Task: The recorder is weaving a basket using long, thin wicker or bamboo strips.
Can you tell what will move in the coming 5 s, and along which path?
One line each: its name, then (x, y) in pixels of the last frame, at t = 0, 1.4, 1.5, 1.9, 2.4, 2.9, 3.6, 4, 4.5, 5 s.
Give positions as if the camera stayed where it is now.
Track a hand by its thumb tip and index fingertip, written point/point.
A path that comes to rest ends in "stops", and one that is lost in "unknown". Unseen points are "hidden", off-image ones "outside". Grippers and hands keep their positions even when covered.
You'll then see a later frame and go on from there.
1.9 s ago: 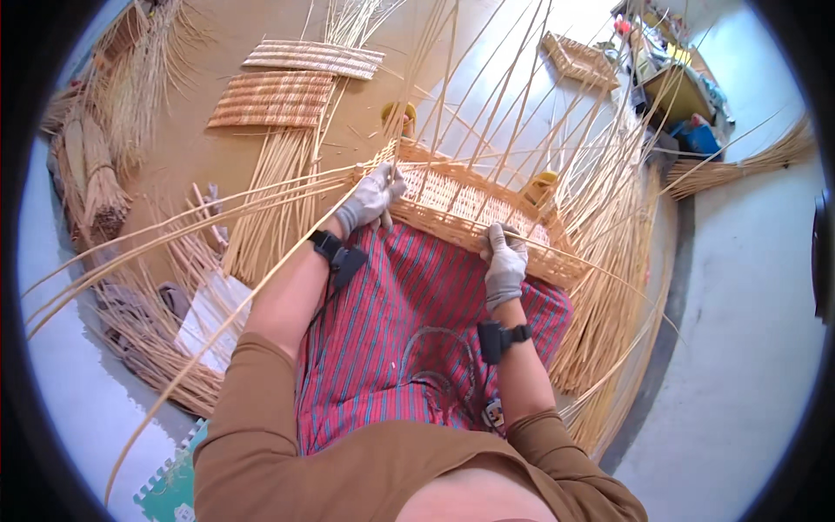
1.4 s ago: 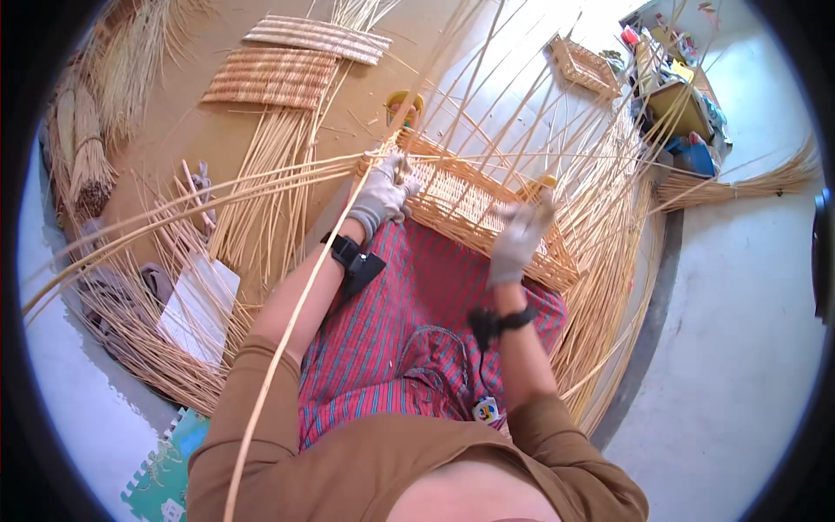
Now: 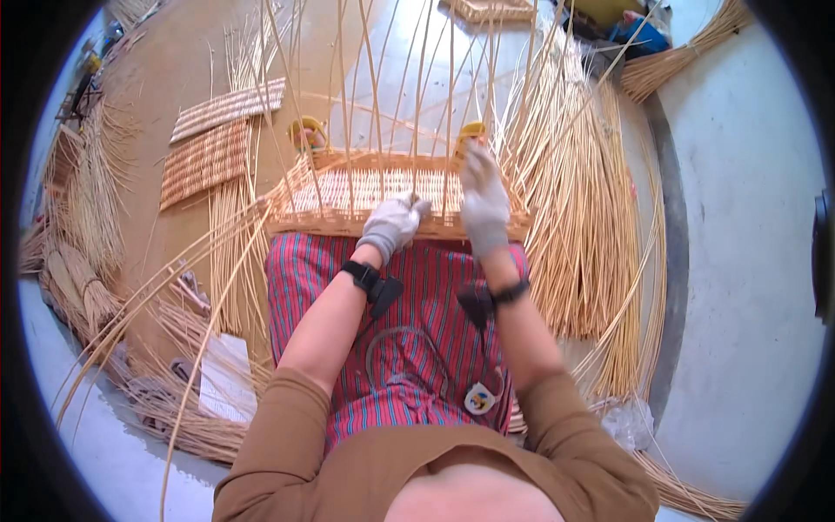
unfinished rectangular wicker basket: (398, 193) (393, 194) (384, 198) (342, 198) (346, 198) (370, 192) (361, 191) (364, 193) stops
left hand: (427, 200)/(416, 206) (304, 245)/(304, 236) (259, 247)/(259, 245) (271, 272)/(266, 247) (225, 235)/(225, 225) (299, 220)/(293, 203) (292, 225)/(299, 200) (288, 236)/(294, 212) (300, 219)/(292, 206) (296, 207)/(286, 198)
right hand: (457, 174)/(471, 145) (499, 225)/(511, 212) (429, 242)/(431, 220) (252, 357)/(227, 327) (239, 231)/(239, 228) (291, 216)/(282, 187) (262, 282)/(260, 257) (297, 298)/(296, 288) (376, 197)/(377, 198) (384, 171)/(390, 140)

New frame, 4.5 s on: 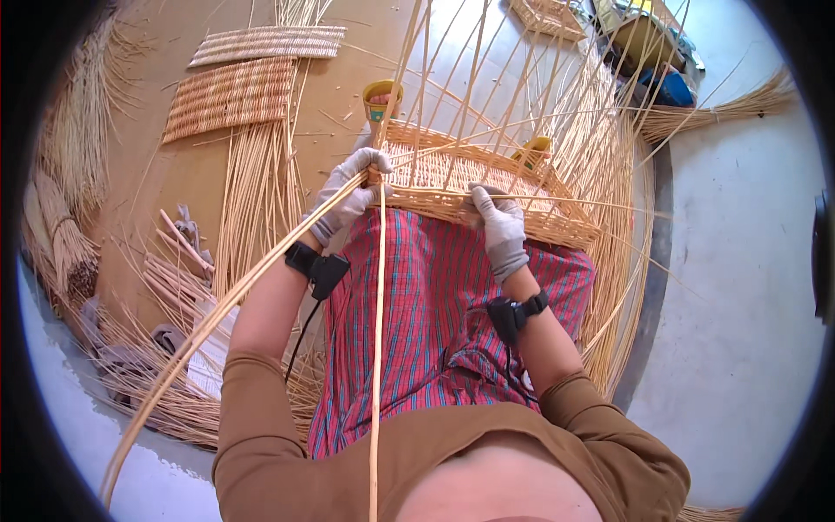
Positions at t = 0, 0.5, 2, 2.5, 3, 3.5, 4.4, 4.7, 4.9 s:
left hand: (391, 190)/(384, 173) (388, 175)/(380, 163) (495, 194)/(481, 192) (530, 197)/(516, 198) (547, 234)/(567, 218) (550, 227)/(551, 207) (464, 226)/(464, 217) (353, 208)/(351, 177) (349, 194)/(354, 170)
right hand: (477, 188)/(472, 187) (505, 169)/(522, 143) (562, 190)/(562, 184) (576, 164)/(578, 145) (606, 193)/(608, 188) (578, 244)/(587, 219) (596, 208)/(597, 204) (421, 163)/(434, 142) (398, 119)/(439, 108)

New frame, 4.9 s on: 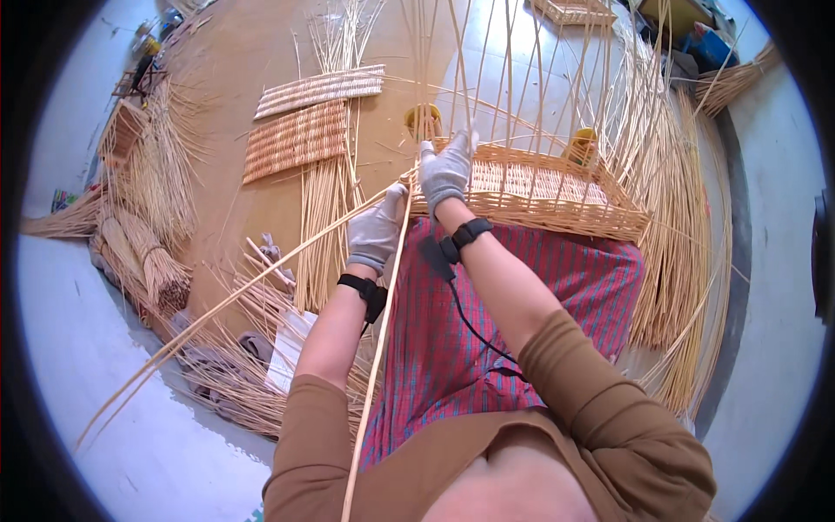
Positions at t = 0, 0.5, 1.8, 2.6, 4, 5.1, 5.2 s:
left hand: (399, 211)/(399, 190) (399, 204)/(399, 192) (451, 170)/(449, 177) (487, 208)/(486, 163) (536, 225)/(558, 184) (578, 217)/(601, 192) (578, 216)/(600, 191)
right hand: (425, 139)/(461, 121) (409, 95)/(418, 73) (522, 144)/(511, 127) (557, 190)/(558, 185) (593, 174)/(605, 161) (622, 170)/(622, 166) (632, 166)/(630, 160)

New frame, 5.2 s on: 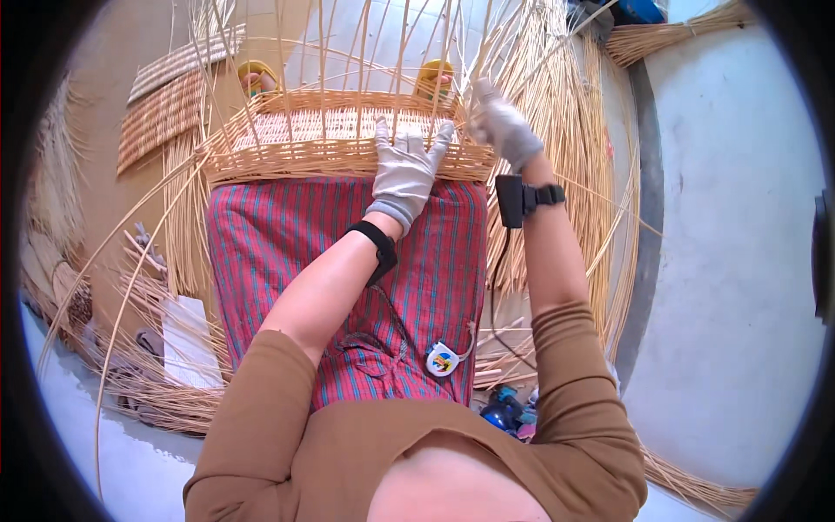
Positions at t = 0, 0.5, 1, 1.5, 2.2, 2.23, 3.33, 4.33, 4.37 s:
unfinished rectangular wicker basket: (346, 134) (347, 134) (288, 137) (314, 131) (335, 128) (334, 126) (344, 130) stops
left hand: (422, 157)/(449, 125) (320, 184)/(322, 165) (203, 188)/(208, 184) (229, 171)/(242, 149) (249, 155)/(242, 145) (248, 155)/(241, 145) (351, 178)/(359, 121) (464, 166)/(487, 138) (461, 174)/(479, 146)
right hand: (490, 95)/(495, 90) (417, 203)/(410, 191) (198, 247)/(191, 233) (213, 269)/(216, 260) (249, 69)/(254, 22) (258, 63)/(275, 9) (388, 97)/(387, 76) (534, 110)/(565, 95) (510, 107)/(539, 88)

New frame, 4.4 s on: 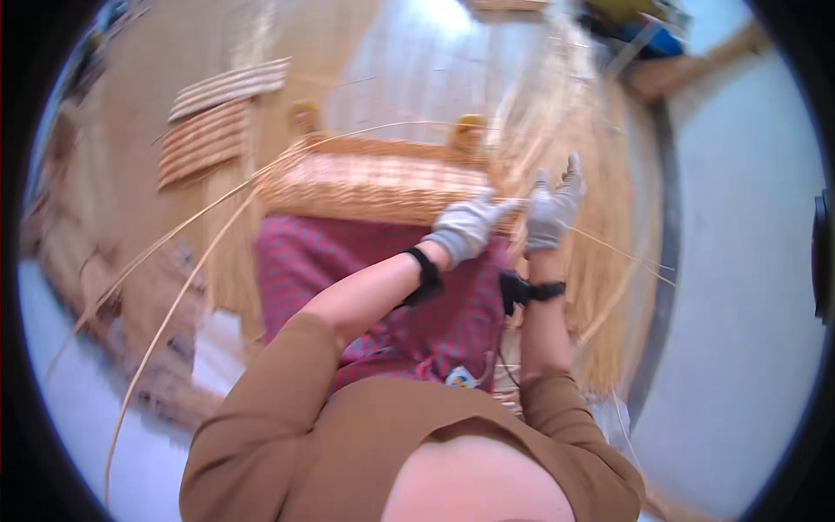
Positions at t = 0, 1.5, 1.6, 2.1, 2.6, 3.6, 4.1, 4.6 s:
unfinished rectangular wicker basket: (385, 180) (371, 180) (376, 176) (374, 179) (386, 181) (365, 179) (387, 181) (387, 181)
left hand: (488, 227)/(505, 201) (367, 207)/(365, 158) (376, 217)/(374, 164) (412, 219)/(422, 173) (455, 207)/(480, 182) (264, 211)/(263, 199) (295, 198)/(287, 181) (289, 181)/(287, 177)
right hand: (532, 169)/(557, 151) (412, 149)/(423, 123) (397, 108)/(399, 73) (462, 123)/(471, 97) (524, 148)/(531, 125) (241, 265)/(220, 243) (292, 217)/(284, 215) (275, 101)/(280, 84)

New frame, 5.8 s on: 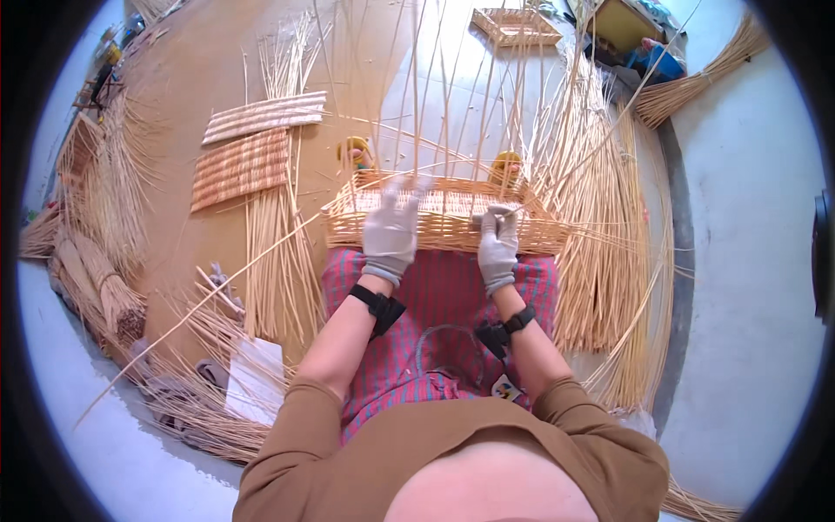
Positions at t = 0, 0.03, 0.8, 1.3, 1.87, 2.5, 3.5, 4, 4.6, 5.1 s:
unfinished rectangular wicker basket: (444, 213) (444, 214) (446, 216) (445, 213) (453, 214) (447, 215) (457, 213) (448, 213) (426, 215) (430, 217)
left hand: (418, 211)/(421, 175) (428, 225)/(434, 186) (497, 229)/(514, 213) (534, 246)/(549, 221) (341, 210)/(333, 209) (345, 224)/(327, 210) (379, 201)/(375, 209) (369, 203)/(363, 209) (419, 245)/(414, 201) (412, 235)/(415, 200)
right hand: (487, 207)/(487, 199) (483, 200)/(483, 188) (581, 222)/(591, 214) (575, 218)/(580, 209) (349, 156)/(376, 167) (340, 150)/(346, 147) (397, 155)/(393, 122) (391, 201)/(401, 195) (471, 205)/(472, 197) (476, 237)/(478, 218)

